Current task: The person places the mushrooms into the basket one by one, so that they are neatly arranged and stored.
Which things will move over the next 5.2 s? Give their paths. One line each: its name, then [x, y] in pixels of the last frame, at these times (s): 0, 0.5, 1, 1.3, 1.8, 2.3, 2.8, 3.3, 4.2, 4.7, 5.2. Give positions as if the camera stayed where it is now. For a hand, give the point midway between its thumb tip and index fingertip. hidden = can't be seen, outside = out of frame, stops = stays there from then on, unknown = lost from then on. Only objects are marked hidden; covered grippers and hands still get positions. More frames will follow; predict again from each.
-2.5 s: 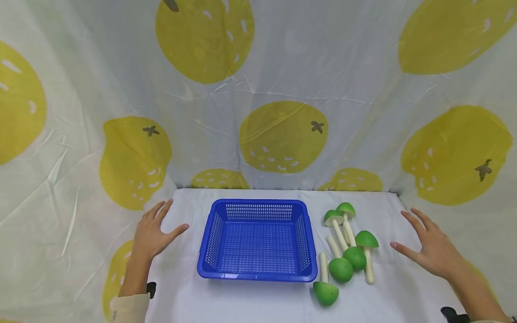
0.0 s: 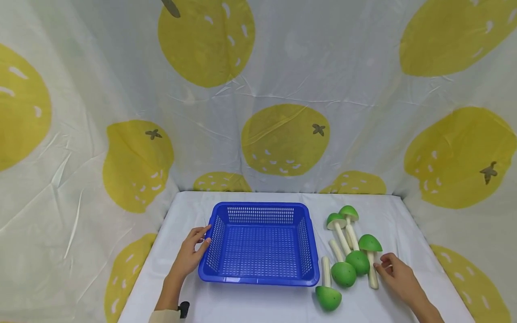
green-capped toy mushroom: [371, 257] [371, 257] [370, 257] [369, 256] [372, 255] [376, 249] [375, 242] [368, 237] [350, 229] [336, 225] [329, 224]
right hand: [384, 264] [379, 263] [378, 262] [377, 261] [380, 259] [384, 253] [383, 248] [376, 242] [357, 233] [343, 229] [335, 228]

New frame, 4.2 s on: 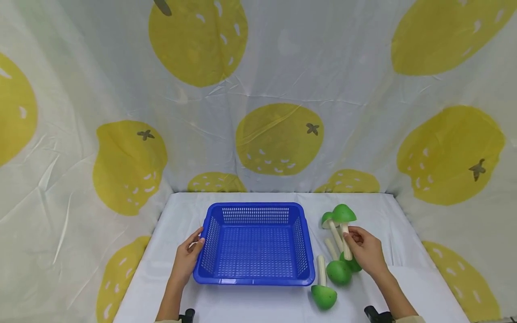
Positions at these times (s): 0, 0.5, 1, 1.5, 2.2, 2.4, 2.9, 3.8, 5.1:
green-capped toy mushroom: [345, 228] [331, 224] [324, 223] [312, 222] [292, 220] [288, 221] [275, 222] [258, 220] [239, 230]
right hand: [352, 231] [337, 228] [330, 227] [318, 227] [297, 225] [292, 226] [280, 228] [263, 225] [244, 236]

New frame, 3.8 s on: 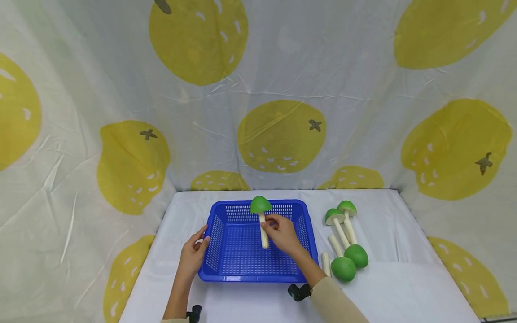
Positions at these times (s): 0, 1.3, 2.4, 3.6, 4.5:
green-capped toy mushroom: [262, 218] [243, 228] [241, 240] stops
right hand: [267, 223] [248, 234] [246, 245] [248, 248] [262, 240]

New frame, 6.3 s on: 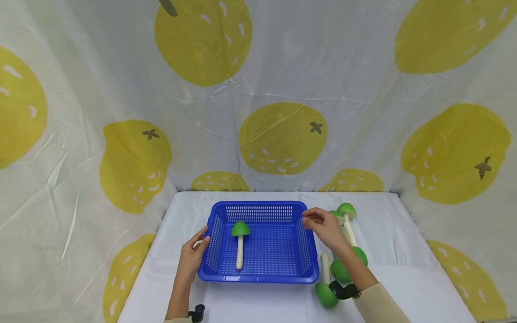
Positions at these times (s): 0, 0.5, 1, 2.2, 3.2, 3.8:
right hand: [309, 218] [324, 217] [336, 214] [357, 223] [355, 228] [350, 231]

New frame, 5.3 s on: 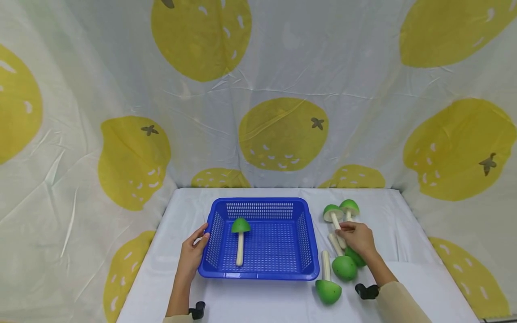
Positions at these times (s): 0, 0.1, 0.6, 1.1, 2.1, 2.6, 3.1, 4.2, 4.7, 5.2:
green-capped toy mushroom: [336, 223] [336, 222] [339, 219] [341, 217] [340, 210] [331, 209] [323, 208] [301, 208] [290, 211] [282, 213]
right hand: [344, 230] [344, 229] [347, 226] [349, 223] [347, 215] [339, 215] [331, 215] [308, 216] [296, 220] [288, 222]

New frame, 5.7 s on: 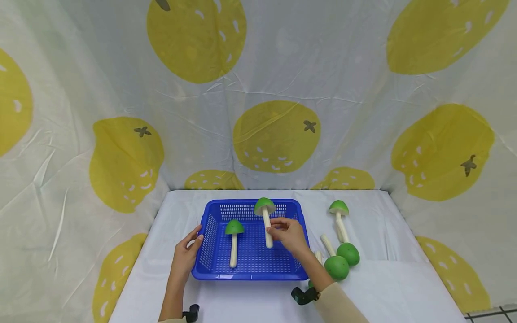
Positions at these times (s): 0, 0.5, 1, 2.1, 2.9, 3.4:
green-capped toy mushroom: [267, 219] [263, 221] [260, 225] [256, 233] [256, 237] [257, 238]
right hand: [273, 226] [270, 229] [268, 233] [263, 242] [263, 246] [263, 246]

